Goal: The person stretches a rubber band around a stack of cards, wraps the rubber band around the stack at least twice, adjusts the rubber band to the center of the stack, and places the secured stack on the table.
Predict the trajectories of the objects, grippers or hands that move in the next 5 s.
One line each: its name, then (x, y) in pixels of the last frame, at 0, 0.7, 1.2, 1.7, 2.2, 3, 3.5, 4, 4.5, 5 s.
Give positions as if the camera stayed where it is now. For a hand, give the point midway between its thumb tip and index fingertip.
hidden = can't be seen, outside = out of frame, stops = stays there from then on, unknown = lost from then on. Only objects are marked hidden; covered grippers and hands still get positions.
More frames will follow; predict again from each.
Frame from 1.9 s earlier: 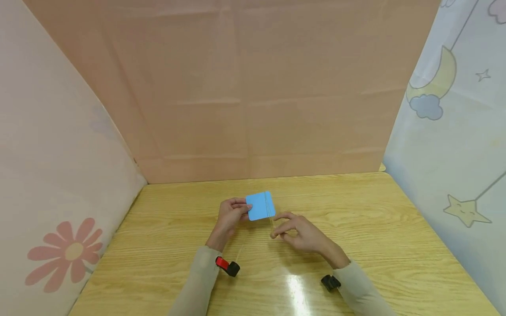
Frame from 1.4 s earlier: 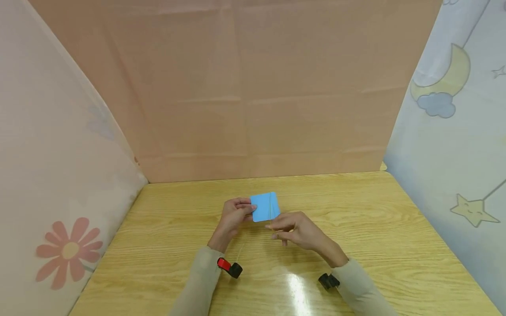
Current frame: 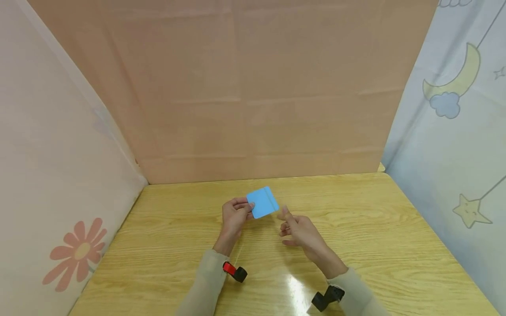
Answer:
stack of blue cards: (263, 202) (268, 206) (268, 209) (270, 214) (273, 220) (276, 227) stops
yellow rubber band: (273, 200) (276, 204) (277, 206) (280, 211) (283, 219) (286, 227) stops
left hand: (255, 205) (260, 208) (261, 210) (263, 215) (265, 220) (269, 226) (271, 227) stops

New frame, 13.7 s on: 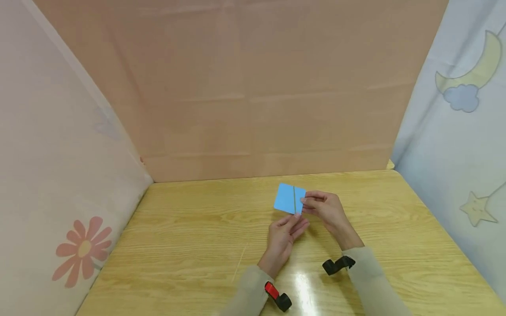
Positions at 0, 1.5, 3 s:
left hand: (305, 216) (305, 218) (290, 212)

